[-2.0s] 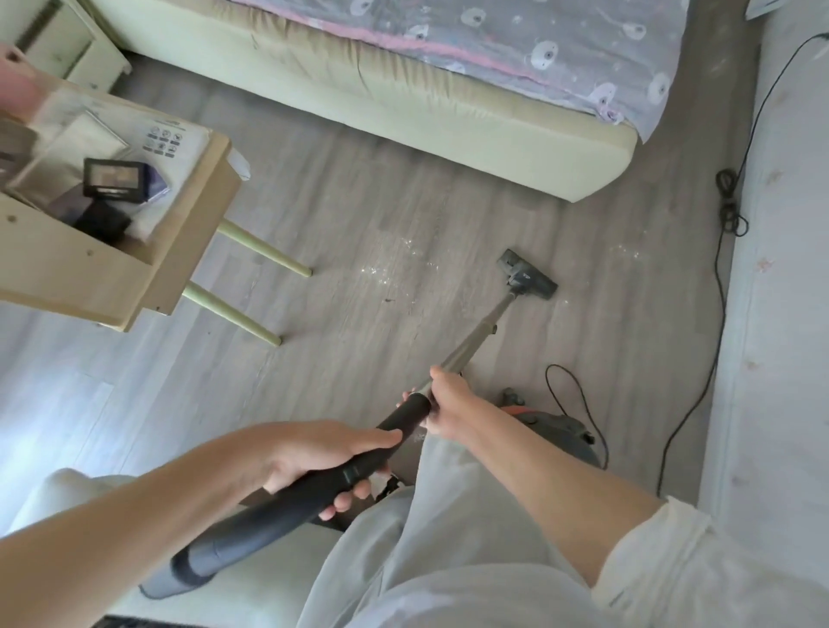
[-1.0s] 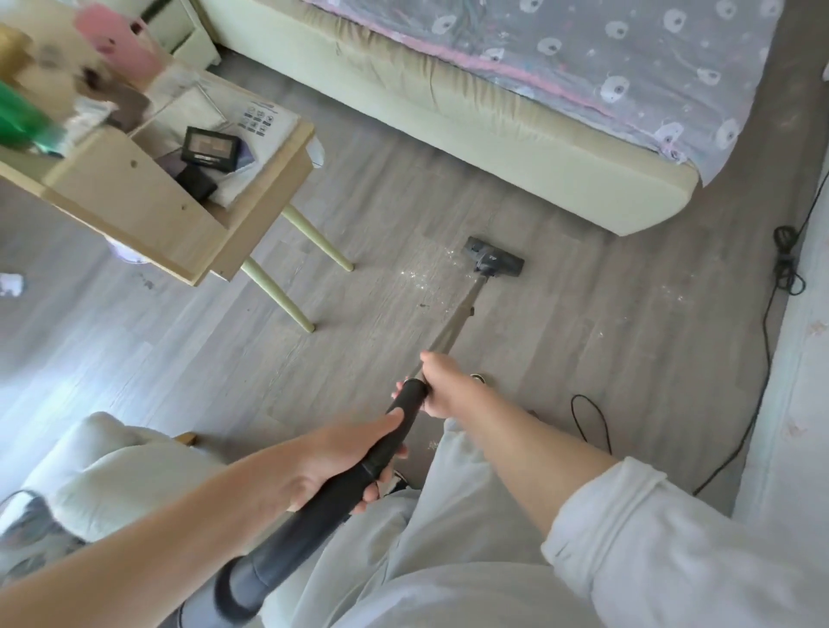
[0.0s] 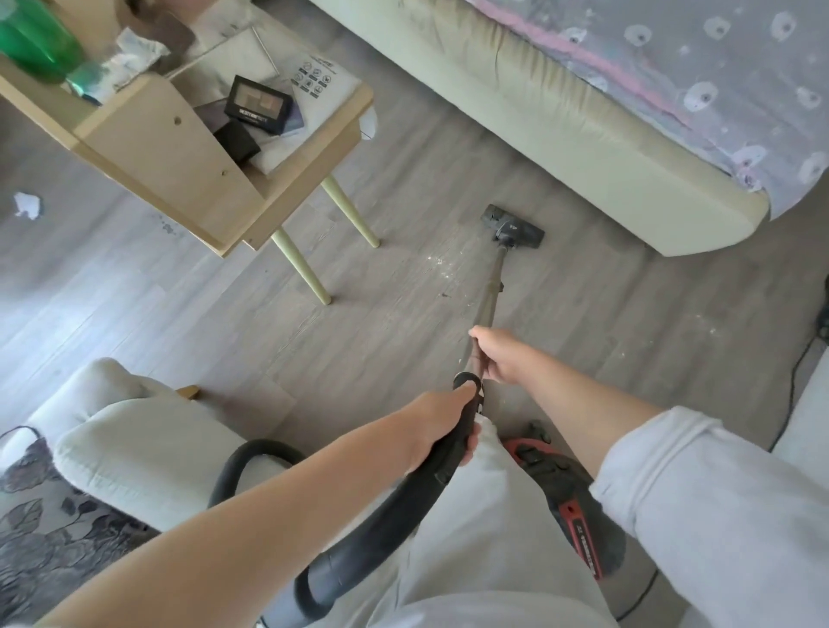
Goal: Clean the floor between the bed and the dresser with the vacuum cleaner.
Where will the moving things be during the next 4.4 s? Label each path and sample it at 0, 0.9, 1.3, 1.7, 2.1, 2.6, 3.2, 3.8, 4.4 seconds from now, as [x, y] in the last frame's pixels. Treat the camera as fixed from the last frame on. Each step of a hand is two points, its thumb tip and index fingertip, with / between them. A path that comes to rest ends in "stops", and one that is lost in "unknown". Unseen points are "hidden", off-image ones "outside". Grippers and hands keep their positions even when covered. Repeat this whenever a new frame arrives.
vacuum wand with hose and floor nozzle: [482, 324] [395, 361] [432, 309] [343, 425] [371, 399] [373, 436] [506, 340] [592, 285] [599, 305]
left hand: [478, 390]/[475, 422] [386, 454]/[384, 496] [440, 366]/[437, 392] [292, 553]/[302, 592] [359, 510]/[357, 550] [284, 548]/[271, 588] [495, 400]/[487, 426] [592, 347]/[574, 378] [590, 352]/[571, 385]
right hand: [467, 335]/[466, 343] [385, 366]/[388, 379] [425, 316]/[424, 326] [319, 440]/[327, 445] [367, 404]/[389, 374] [341, 443]/[349, 442] [482, 346]/[485, 357] [565, 298]/[566, 302] [574, 312]/[575, 319]

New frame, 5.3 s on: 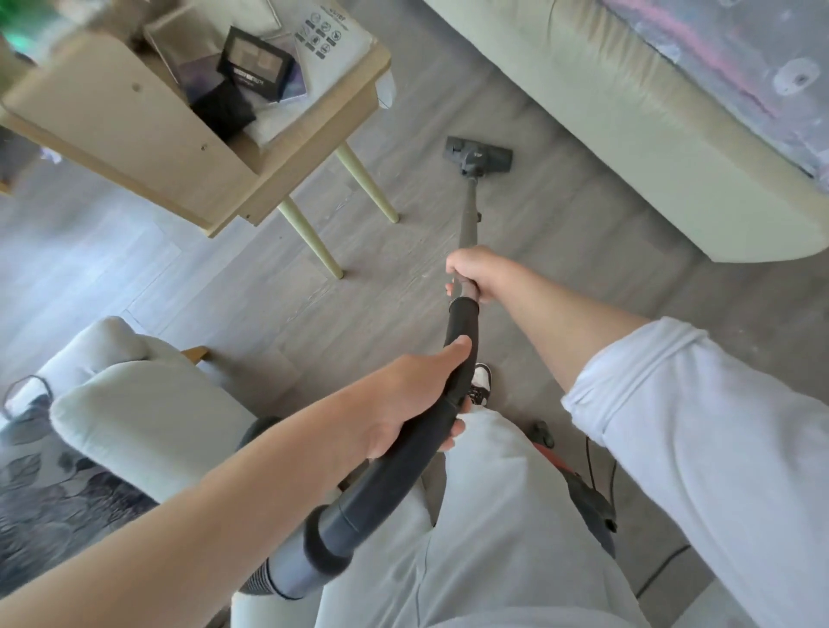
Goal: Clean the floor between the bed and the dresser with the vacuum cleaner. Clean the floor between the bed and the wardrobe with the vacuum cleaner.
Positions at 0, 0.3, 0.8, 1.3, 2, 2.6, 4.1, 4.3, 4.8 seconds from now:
vacuum wand with hose and floor nozzle: [468, 249] [407, 384] [368, 451] [380, 424] [355, 468] [644, 436] outside outside outside
left hand: [474, 341]/[474, 389] [377, 556]/[364, 603] [365, 538]/[347, 587] [365, 509]/[346, 558] [306, 595]/outside [629, 523]/[616, 539] outside outside outside
right hand: [451, 275]/[450, 268] [396, 384]/[397, 379] [367, 439]/[367, 454] [373, 431]/[381, 419] [342, 471]/[367, 448] [594, 426]/[590, 425] outside outside outside

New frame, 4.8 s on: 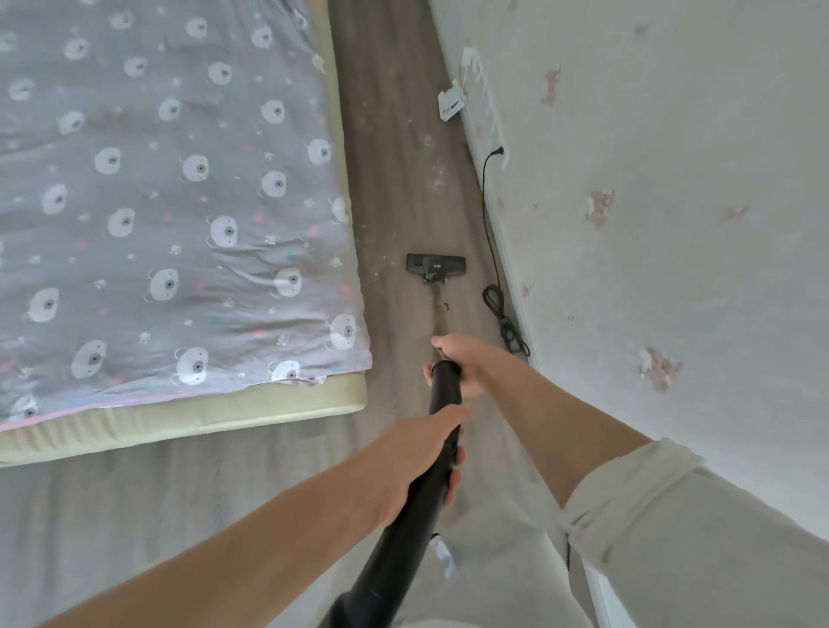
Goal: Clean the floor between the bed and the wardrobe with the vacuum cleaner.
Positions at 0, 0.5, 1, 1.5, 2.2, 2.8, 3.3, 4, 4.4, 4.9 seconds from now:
vacuum wand with hose and floor nozzle: [444, 360] [475, 182] [453, 56] outside outside outside outside outside outside outside
left hand: [478, 414]/[465, 441] [523, 176]/[519, 197] [491, 23]/[490, 47] outside outside outside outside outside outside outside
right hand: [428, 343]/[432, 355] [451, 193]/[452, 208] [435, 79]/[436, 93] outside outside outside outside outside outside outside

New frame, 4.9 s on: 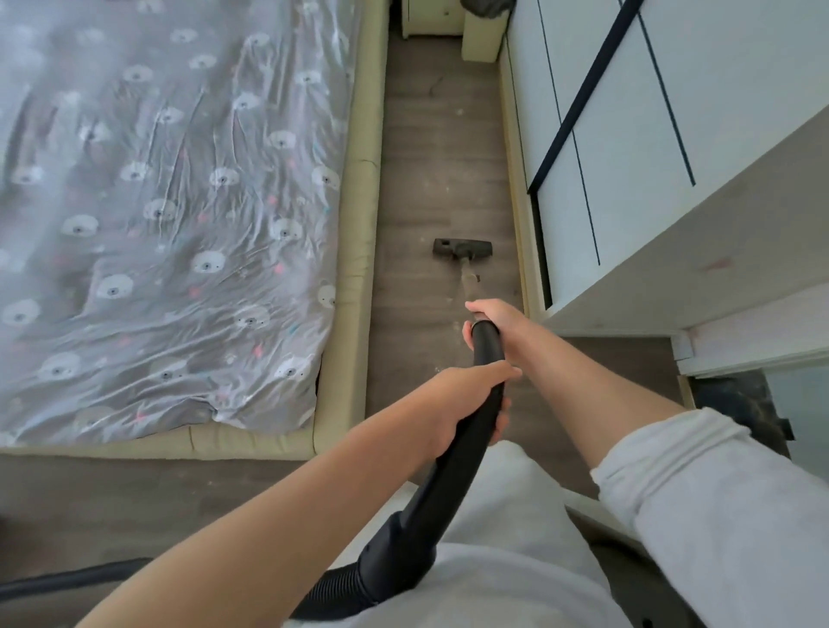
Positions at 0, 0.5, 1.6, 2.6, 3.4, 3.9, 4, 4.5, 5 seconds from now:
vacuum wand with hose and floor nozzle: [483, 324] [490, 268] [442, 276] [489, 192] [487, 62] outside outside outside outside
red and black vacuum canister: hidden [54, 449] outside [187, 431] [258, 182] hidden hidden hidden hidden
left hand: [522, 379]/[510, 393] [383, 360]/[393, 376] [391, 510]/[382, 504] [443, 385]/[432, 387] [509, 59]/[497, 100] outside/[501, 8] outside outside outside
right hand: [463, 307]/[473, 316] [475, 258]/[484, 260] [427, 262]/[429, 267] [473, 185]/[476, 191] [469, 79]/[473, 88] outside/[475, 6] outside outside/[442, 3] outside

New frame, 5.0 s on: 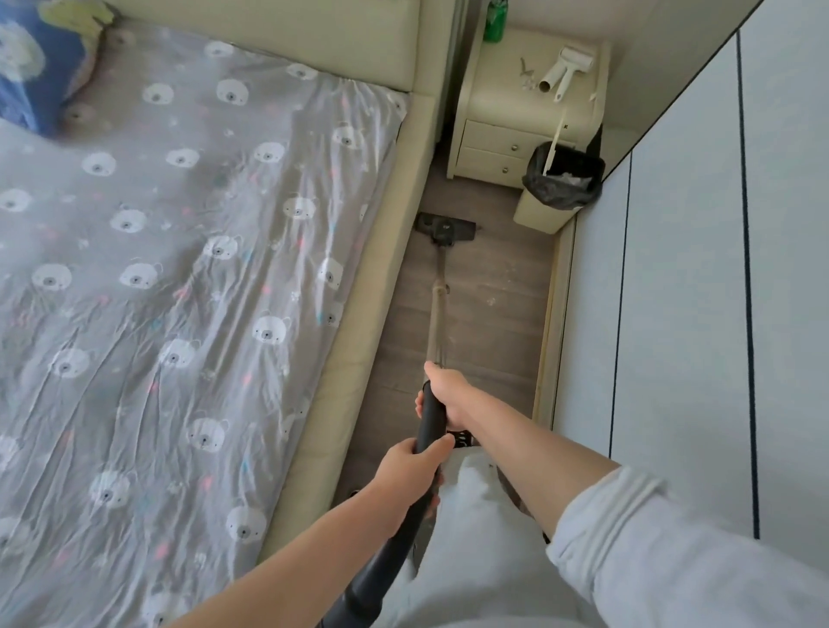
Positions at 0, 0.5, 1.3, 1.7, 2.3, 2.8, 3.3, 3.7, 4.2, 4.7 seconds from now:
vacuum wand with hose and floor nozzle: [433, 378] [457, 317] [417, 495] [475, 399] [468, 409] [495, 343] [492, 310] [448, 391] [449, 386] [478, 322]
left hand: [450, 439]/[440, 459] [477, 361]/[469, 377] [434, 610]/[422, 624] [512, 482]/[497, 493] [502, 493]/[488, 507] [524, 395]/[520, 413] [496, 364]/[502, 394] [439, 483]/[454, 541] [454, 485]/[471, 540] [487, 388]/[503, 436]
right hand: [423, 365]/[420, 386] [444, 306]/[442, 327] [408, 464]/[405, 483] [462, 377]/[461, 392] [456, 392]/[448, 413] [481, 331]/[482, 346] [476, 298]/[477, 313] [435, 370]/[440, 382] [441, 371]/[442, 377] [463, 313]/[466, 325]

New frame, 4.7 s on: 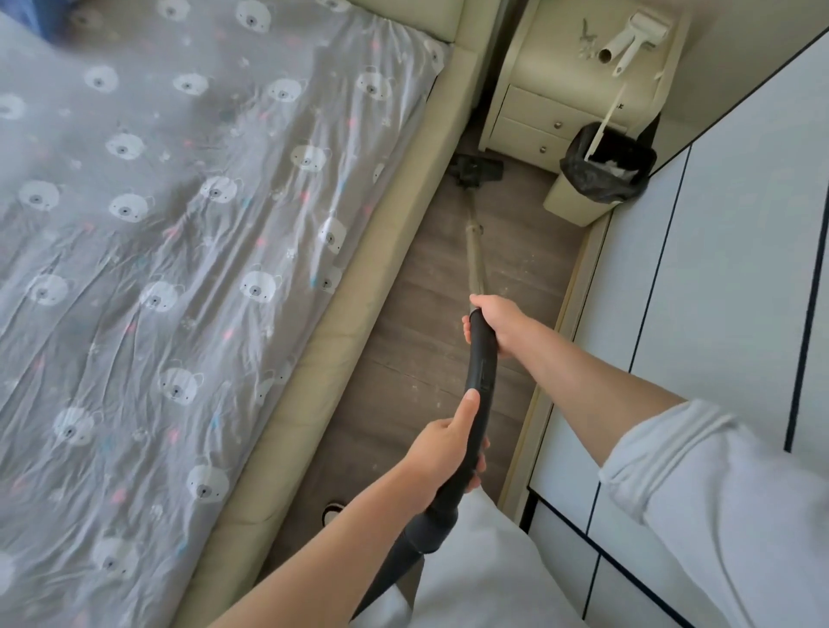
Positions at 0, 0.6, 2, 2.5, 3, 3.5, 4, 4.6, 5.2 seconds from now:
vacuum wand with hose and floor nozzle: [479, 313] [414, 544] [521, 578] [580, 411] [441, 558] [405, 505] [431, 398] outside [358, 434]
left hand: [475, 393]/[484, 450] outside outside [576, 492]/[570, 526] outside [348, 619]/outside [393, 474]/[403, 507] outside [335, 524]/[343, 549]
right hand: [465, 300]/[466, 315] [420, 475]/[421, 489] [506, 509]/[505, 518] [558, 376]/[558, 392] [434, 510]/[435, 508] [404, 461]/[404, 476] [424, 369]/[429, 376] [259, 567]/[264, 579] [358, 393]/[366, 407]

